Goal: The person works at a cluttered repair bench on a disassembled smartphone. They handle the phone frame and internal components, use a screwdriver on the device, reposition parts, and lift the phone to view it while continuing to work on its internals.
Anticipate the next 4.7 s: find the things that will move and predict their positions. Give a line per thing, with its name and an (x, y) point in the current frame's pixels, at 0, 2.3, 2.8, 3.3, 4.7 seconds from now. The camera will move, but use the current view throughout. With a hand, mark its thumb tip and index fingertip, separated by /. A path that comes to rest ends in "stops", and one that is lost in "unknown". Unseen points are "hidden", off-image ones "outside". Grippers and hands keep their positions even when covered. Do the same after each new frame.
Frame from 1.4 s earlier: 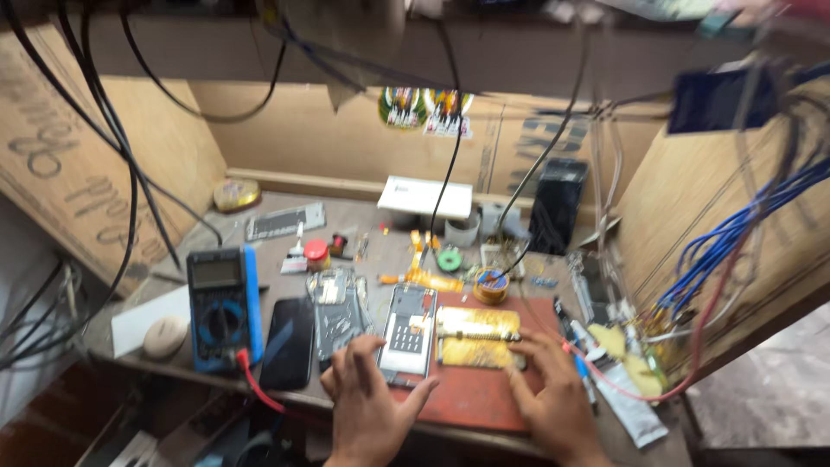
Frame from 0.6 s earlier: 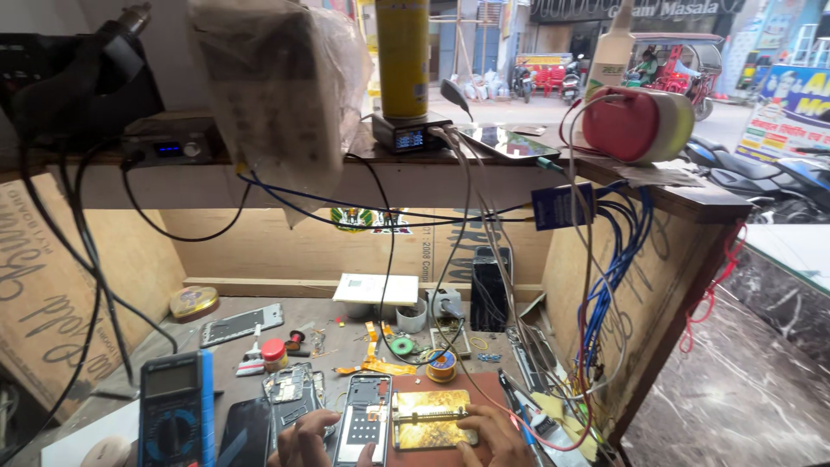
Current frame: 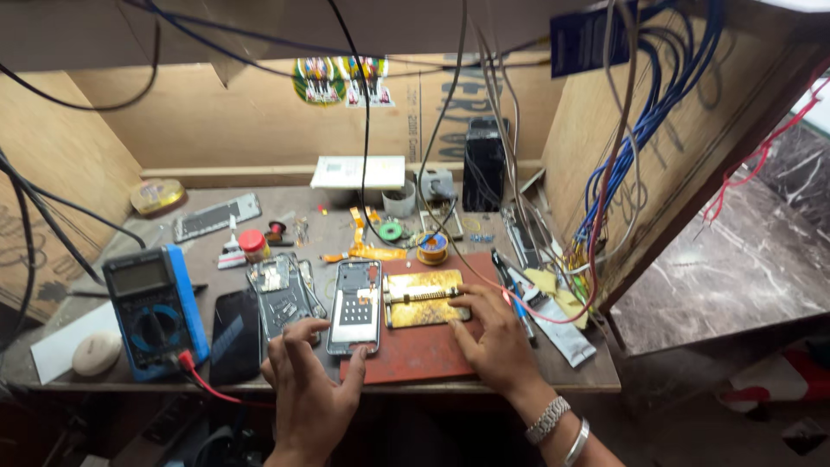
smartphone with exposed back and loose screen: hidden hidden hidden outside (278, 204)

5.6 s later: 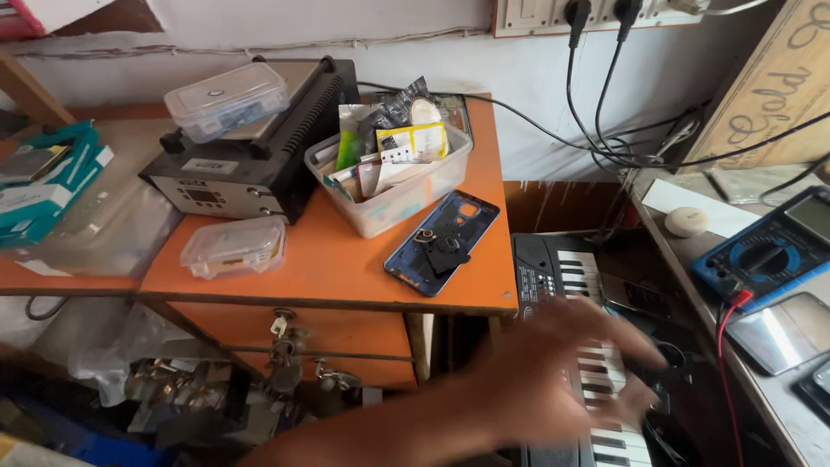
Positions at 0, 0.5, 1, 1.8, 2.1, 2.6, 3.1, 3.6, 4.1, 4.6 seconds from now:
left hand: (633, 398)/(632, 348) (441, 261)/(441, 227) outside outside outside outside outside outside outside outside

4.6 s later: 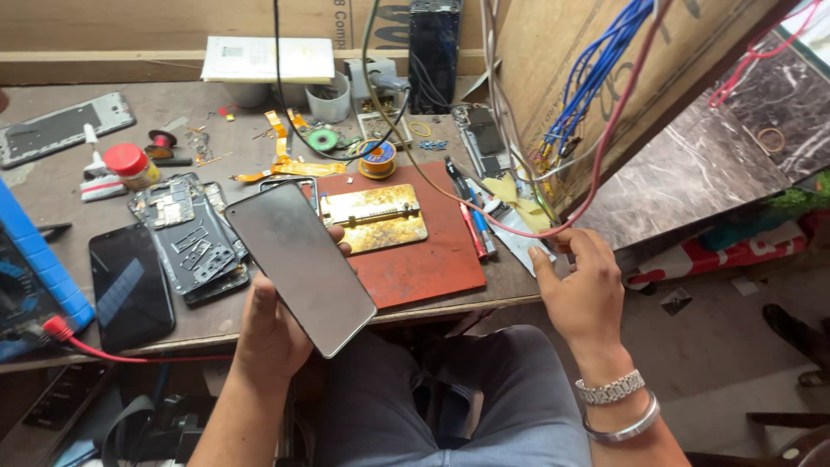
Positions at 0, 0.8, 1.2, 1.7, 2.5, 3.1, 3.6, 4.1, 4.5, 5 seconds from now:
smartphone with exposed back and loose screen: (301, 269) (296, 272) (293, 274) (292, 274) (294, 276) (273, 269) (280, 273) (286, 277) (291, 281) (286, 291)
T-7000 glue tube: (524, 243) (489, 199) (444, 233) (451, 236) stops
pale yellow paper scraps: (517, 204) (517, 204) (517, 204) (517, 204) (519, 209) (596, 327) (804, 445) hidden hidden hidden
left hand: (258, 283)/(313, 227) (255, 288)/(305, 224) (251, 293)/(302, 228) (253, 295)/(303, 232) (253, 291)/(304, 230) (268, 281)/(309, 244) unknown
right hand: (530, 252)/(549, 239) (501, 234)/(520, 226) (476, 241)/(475, 229) (533, 249)/(544, 222) (553, 208)/(555, 206) (626, 361)/(621, 366) (782, 400)/(790, 404) (761, 273)/(774, 251) (579, 349)/(584, 357) (541, 238)/(529, 228)

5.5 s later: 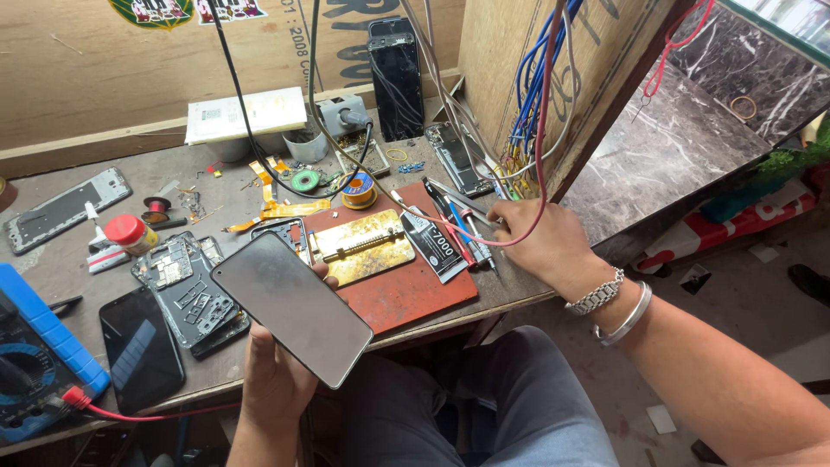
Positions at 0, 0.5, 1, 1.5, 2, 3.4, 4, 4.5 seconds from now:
smartphone with exposed back and loose screen: (293, 309) (295, 305) (361, 285) (341, 287) (330, 298) (333, 307) (332, 296) (336, 297)
metal tweezers: (467, 205) (510, 220) (539, 316) (408, 320) (389, 332) (405, 389) (451, 294) (445, 293)
left hand: (256, 333)/(297, 269) (266, 331)/(294, 264) (379, 323)/(330, 245) (352, 332)/(315, 245) (340, 346)/(300, 255) (362, 344)/(294, 269) (361, 331)/(294, 262) (373, 326)/(298, 261)
right hand: (498, 233)/(496, 220) (525, 239)/(527, 215) (510, 324)/(502, 311) (379, 331)/(360, 315) (356, 341)/(338, 330) (357, 377)/(350, 356) (417, 285)/(419, 269) (417, 283)/(415, 269)

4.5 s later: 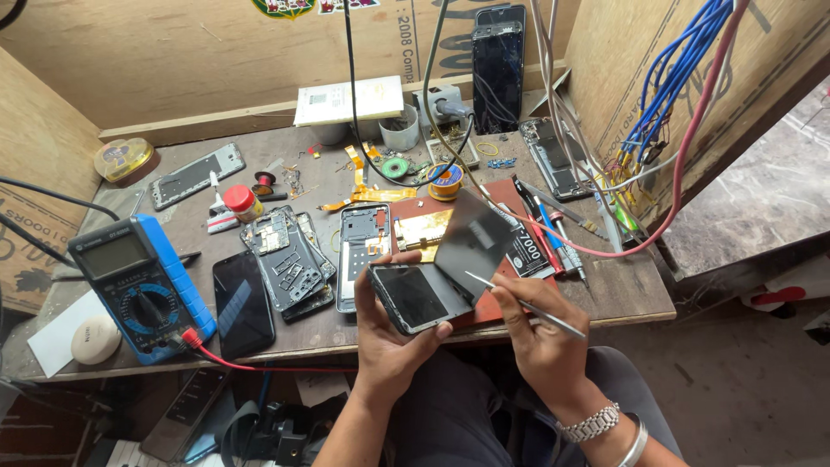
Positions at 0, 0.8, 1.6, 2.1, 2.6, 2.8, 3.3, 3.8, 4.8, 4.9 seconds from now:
smartphone with exposed back and loose screen: (419, 294) (423, 294) (416, 294) (433, 262) (434, 247) (435, 253) (424, 275) (463, 289) (463, 308) (465, 308)
metal tweezers: (525, 305) (541, 306) (534, 333) (542, 328) (549, 295) (549, 292) (541, 301) (577, 274) (605, 322) (622, 338)
left hand: (451, 328)/(388, 255) (455, 329)/(388, 252) (440, 322)/(374, 262) (397, 316)/(377, 250) (392, 298)/(387, 246) (407, 300)/(388, 251) (425, 317)/(359, 271) (419, 326)/(365, 240) (435, 353)/(409, 287) (434, 352)/(409, 290)
right hand: (498, 292)/(498, 277) (517, 289)/(519, 279) (483, 346)/(507, 323) (499, 294)/(512, 290) (495, 266)/(512, 264) (496, 268)/(512, 266) (490, 282)/(502, 277) (525, 267)/(542, 263) (560, 309)/(535, 299) (571, 328)/(537, 308)

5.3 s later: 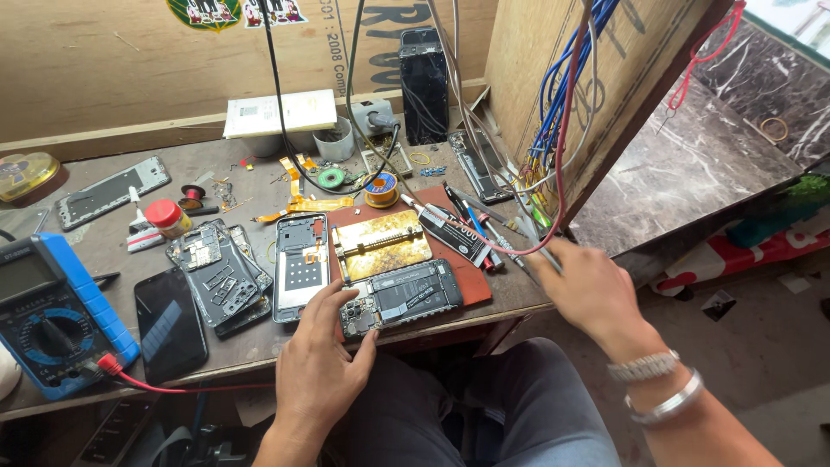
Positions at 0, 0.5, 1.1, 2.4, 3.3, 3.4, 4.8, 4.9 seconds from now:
silver precision screwdriver: (504, 244) (499, 239) (496, 276) (436, 291) (452, 225) (451, 224) (444, 248) (443, 253)
left hand: (374, 333)/(350, 288) (396, 334)/(389, 307) (387, 329)/(392, 313) (386, 330)/(390, 312) (386, 329)/(392, 315) (386, 329)/(391, 315) (395, 358)/(398, 353) (394, 363)/(397, 357)
right hand: (532, 261)/(542, 251) (494, 251)/(497, 236) (499, 272)/(490, 260) (425, 318)/(405, 272) (438, 245)/(461, 187) (438, 246)/(460, 188) (441, 263)/(448, 229) (447, 263)/(448, 232)

